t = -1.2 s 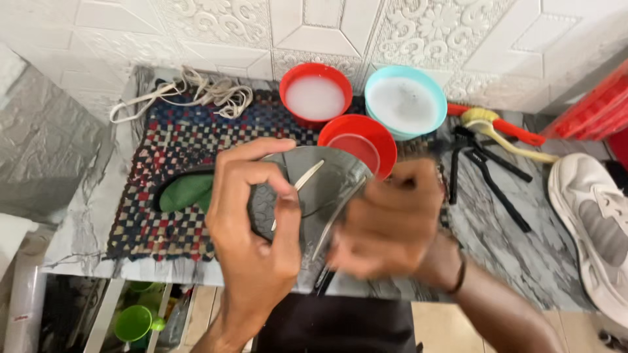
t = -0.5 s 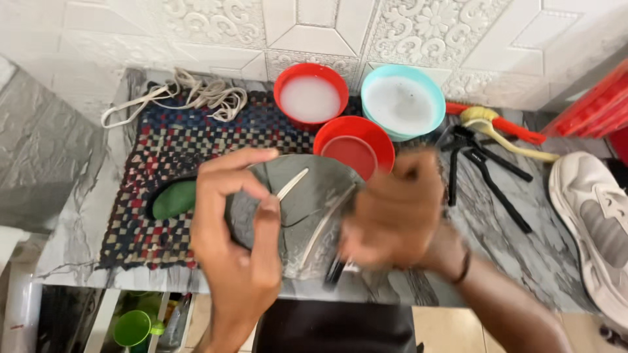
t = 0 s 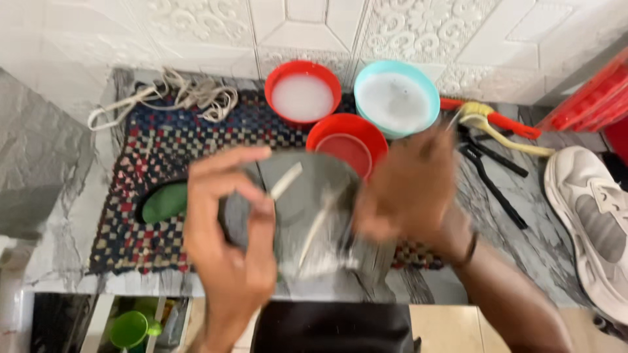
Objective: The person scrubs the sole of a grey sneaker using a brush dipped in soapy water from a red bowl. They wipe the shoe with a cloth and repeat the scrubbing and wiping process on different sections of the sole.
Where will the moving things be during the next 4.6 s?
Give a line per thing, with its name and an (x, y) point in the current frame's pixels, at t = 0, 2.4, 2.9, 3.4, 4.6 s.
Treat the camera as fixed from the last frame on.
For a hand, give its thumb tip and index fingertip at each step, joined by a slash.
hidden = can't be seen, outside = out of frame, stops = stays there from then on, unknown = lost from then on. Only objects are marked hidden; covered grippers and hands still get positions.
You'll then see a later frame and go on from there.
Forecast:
grey-soled sneaker: (302, 216) (319, 226) (315, 220) (324, 213) (326, 214)
black scrubbing brush: (355, 227) (395, 158) (408, 177) (403, 181) (422, 104)
left hand: (258, 204)/(263, 208) (354, 112)/(329, 139) (352, 113)/(331, 136) (353, 114)/(335, 139) (316, 126)/(311, 128)
right hand: (373, 163)/(425, 127) (362, 166)/(387, 198) (438, 135)/(432, 142) (362, 193)/(385, 216) (438, 111)/(427, 108)

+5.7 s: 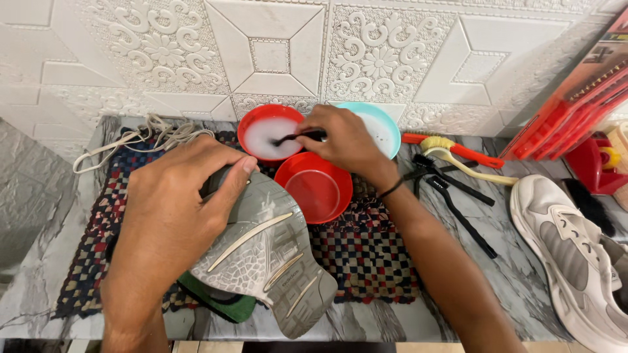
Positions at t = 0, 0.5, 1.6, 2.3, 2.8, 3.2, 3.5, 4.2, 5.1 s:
grey-soled sneaker: (263, 245) (265, 245) (259, 246) (260, 246) (262, 247) (261, 251) (261, 254) (273, 262) (280, 262)
black scrubbing brush: (302, 136) (304, 130) (315, 123) (351, 180) (351, 192) (366, 177) (357, 210) (364, 216) (358, 210)
left hand: (251, 170)/(251, 172) (255, 166)/(254, 169) (248, 165)/(246, 169) (254, 163)/(250, 171) (253, 163)/(249, 172) (251, 170)/(249, 175) (264, 178)/(259, 179) (253, 188)/(246, 192) (258, 184)/(246, 195)
right hand: (301, 145)/(300, 138) (306, 139)/(301, 136) (320, 127)/(315, 120) (353, 191)/(345, 181) (362, 200)/(347, 189) (375, 198)/(362, 181) (372, 222)/(363, 205) (348, 202)/(368, 230) (345, 209)/(372, 198)

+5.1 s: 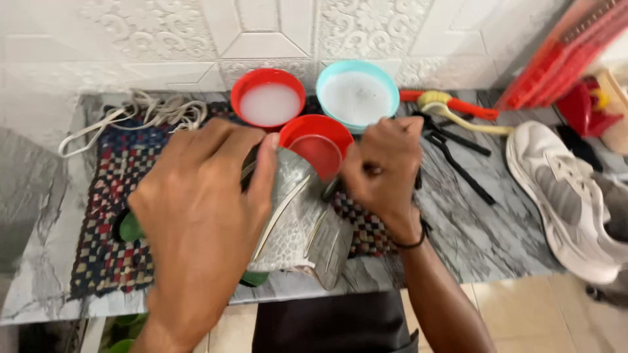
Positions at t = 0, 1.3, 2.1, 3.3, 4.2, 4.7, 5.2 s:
grey-soled sneaker: (299, 218) (294, 213) (307, 218) (309, 216) (309, 213) (311, 211) (315, 208)
black scrubbing brush: (363, 171) (330, 224) (369, 173) (393, 147) (369, 189) (393, 150) (415, 115)
left hand: (271, 141)/(259, 153) (279, 138)/(266, 152) (278, 142)/(268, 154) (350, 131)/(328, 143) (354, 130)/(333, 140) (346, 126)/(328, 134) (346, 133)/(335, 134)
right hand: (350, 171)/(377, 158) (342, 207)/(349, 196) (360, 183)/(374, 178) (348, 163)/(362, 183) (345, 202)/(371, 212) (353, 185)/(386, 197) (381, 161)/(402, 164)

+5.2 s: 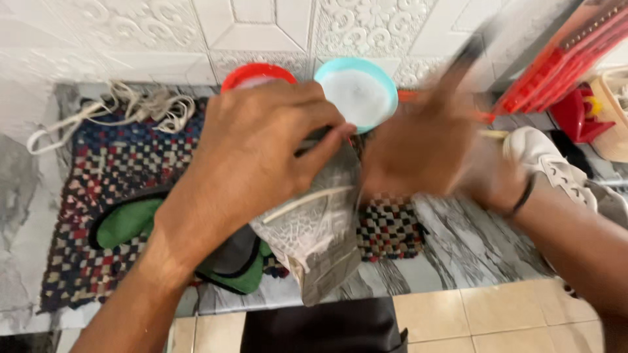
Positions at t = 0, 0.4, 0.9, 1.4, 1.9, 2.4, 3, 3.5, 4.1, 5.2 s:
grey-soled sneaker: (314, 218) (316, 223) (319, 215) (317, 221) (317, 234) (315, 225) (323, 223) (320, 227) (329, 229) (289, 220)
black scrubbing brush: (422, 118) (385, 192) (406, 140) (399, 196) (382, 200) (359, 217) (379, 196) (374, 219) (382, 174) (395, 165)
left hand: (349, 136)/(337, 137) (347, 135)/(336, 141) (345, 132)/(336, 136) (304, 132)/(287, 146) (293, 147)/(281, 160) (295, 135)/(281, 157) (304, 139)/(290, 157) (310, 143)/(292, 166) (315, 144)/(295, 174) (247, 145)/(244, 151)
right hand: (384, 165)/(406, 169) (357, 222)/(388, 217) (375, 177)/(389, 186) (401, 177)/(413, 207) (383, 176)/(399, 209) (360, 201)/(381, 201) (393, 187)/(398, 195) (375, 193)/(388, 221) (370, 176)/(387, 191) (402, 152)/(419, 178)

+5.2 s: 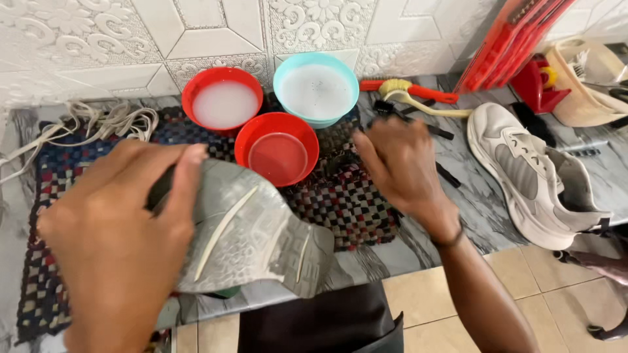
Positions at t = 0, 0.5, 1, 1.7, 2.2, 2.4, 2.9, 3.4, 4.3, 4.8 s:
grey-soled sneaker: (245, 227) (198, 239) (108, 281) outside (159, 319) (181, 323) (174, 329) (171, 325) (175, 333) (160, 323)
black scrubbing brush: (358, 159) (372, 187) stops
green and dark grey cloth: (224, 292) (224, 292) (224, 292) (167, 250) (184, 283) (176, 244) (184, 259) (193, 271) (168, 271) (219, 263)
left hand: (192, 160)/(191, 166) (63, 168)/(68, 133) outside outside (93, 268)/(131, 250) (113, 258)/(145, 258) (114, 265)/(172, 246) (117, 267)/(158, 244) (94, 278)/(161, 236) (73, 298)/(117, 246)
right hand: (355, 147)/(377, 169) (275, 316)/(294, 220) (218, 351)/(235, 243) (191, 233)/(186, 228) outside (182, 292)/(161, 275) (177, 352)/(173, 316) outside/(162, 321) (140, 332)/(122, 295) (219, 341)/(201, 323)

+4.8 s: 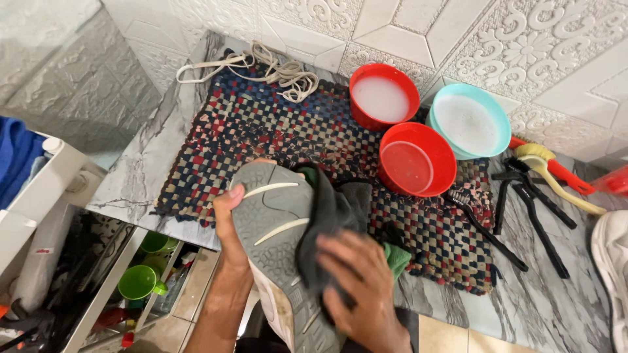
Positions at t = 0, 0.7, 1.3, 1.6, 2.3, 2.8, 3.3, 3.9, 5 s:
grey-soled sneaker: (283, 250) (286, 255) (293, 250) (292, 251) (290, 255) (261, 237) (343, 137) (346, 152) (393, 148)
black scrubbing brush: (486, 230) (486, 230) (486, 230) (486, 230) (486, 230) (486, 230) (486, 230) (484, 223) (504, 133)
green and dark grey cloth: (339, 226) (341, 215) (355, 228) (349, 231) (353, 243) (324, 182) (370, 216) stops
left hand: (237, 193)/(273, 169) (239, 197)/(273, 173) (241, 195)/(273, 171) (244, 193)/(275, 172) (240, 197)/(274, 175) (137, 178)/(214, 108) (261, 94)/outside (291, 101)/outside (365, 69)/(383, 54)
right hand: (326, 292)/(318, 268) (332, 257)/(324, 237) (345, 289)/(337, 275) (343, 302)/(331, 283) (351, 311)/(343, 293) (319, 214)/(318, 166) (401, 303)/(407, 247) (491, 247)/(495, 225) (511, 143)/(505, 139)

